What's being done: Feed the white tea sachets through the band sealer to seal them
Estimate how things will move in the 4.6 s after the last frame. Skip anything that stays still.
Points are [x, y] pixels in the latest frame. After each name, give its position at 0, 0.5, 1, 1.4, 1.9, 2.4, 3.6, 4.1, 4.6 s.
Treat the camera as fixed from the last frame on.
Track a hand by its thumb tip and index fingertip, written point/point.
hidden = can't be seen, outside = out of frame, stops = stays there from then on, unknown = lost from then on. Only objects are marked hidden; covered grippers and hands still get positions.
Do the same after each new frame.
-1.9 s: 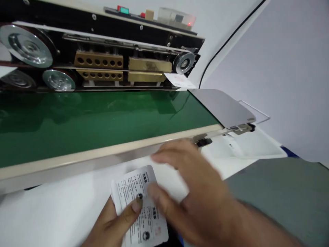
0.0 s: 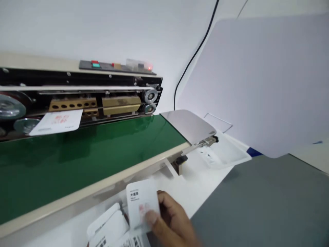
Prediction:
stack of white tea sachets: hidden hidden [104, 238] [92, 239] [104, 246] outside hidden hidden [106, 241]
white tea sachet: [142, 204] [172, 106] [145, 115] [145, 115] [145, 115] [145, 115] [145, 115] [145, 115] hidden
white tea sachet: hidden hidden outside [116, 243] outside [140, 243] [159, 191] [166, 107] [134, 122]
right hand: [151, 210]/[150, 213] [176, 107]/[177, 103] [150, 157]/[161, 144] [121, 233]/[128, 224] [162, 214]/[166, 225] [135, 231]/[140, 225] [163, 189]/[158, 181] [169, 108]/[167, 104] outside/[117, 204]

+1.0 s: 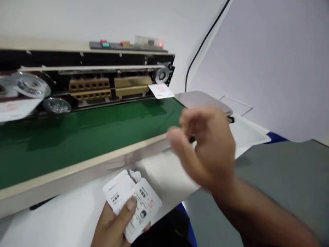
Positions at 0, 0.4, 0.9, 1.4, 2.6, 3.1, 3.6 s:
stack of white tea sachets: [126, 199] [116, 199] [126, 205] [124, 209] hidden hidden [128, 201]
white tea sachet: [141, 209] [136, 202] [175, 207] [158, 200] [174, 161] [179, 86] [149, 100]
left hand: [136, 193]/[122, 183] [125, 196]/[119, 177] [133, 201]/[122, 181] [135, 204]/[123, 184] unknown
right hand: [166, 132]/[176, 120] [140, 195]/[146, 190] [177, 179]/[181, 188] [153, 191]/[157, 189] [177, 161]/[172, 156] [182, 89]/[180, 84] [129, 208]/[137, 169]

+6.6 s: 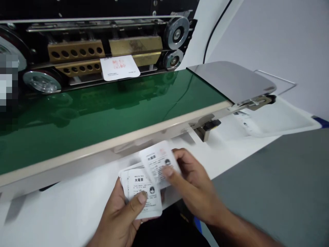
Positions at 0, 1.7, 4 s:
stack of white tea sachets: [141, 193] [139, 187] [137, 186]
white tea sachet: [160, 163] [181, 55] [54, 75]
white tea sachet: [144, 194] [140, 191] [171, 61]
left hand: [143, 185]/[132, 165] [137, 178]/[128, 165] [139, 178]/[135, 170]
right hand: [166, 167]/[170, 166] [188, 52]/[197, 36] [190, 60]/[203, 44]

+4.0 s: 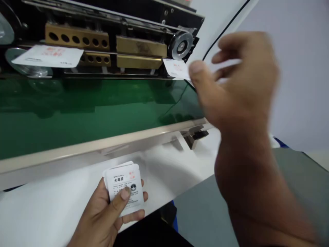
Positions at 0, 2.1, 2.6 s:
stack of white tea sachets: [124, 188] [125, 192] [118, 201]
white tea sachet: [126, 190] [183, 65] [168, 66]
left hand: [128, 180]/[123, 171] [121, 183]/[121, 180] [123, 177]/[129, 179]
right hand: [194, 72]/[208, 60] [191, 58]/[204, 49] [126, 192]/[123, 176]

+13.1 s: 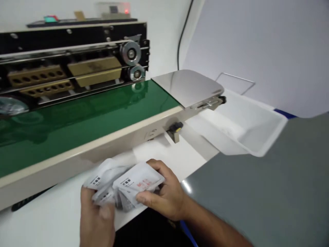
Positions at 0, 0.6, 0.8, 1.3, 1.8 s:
bunch of white tea sachets: [126, 184] [88, 219] [95, 194] [104, 186] [106, 187]
right hand: [136, 196]/[139, 168] [103, 237]/[89, 181] [106, 210]/[102, 160] [118, 198]/[113, 161] [109, 213]/[115, 155]

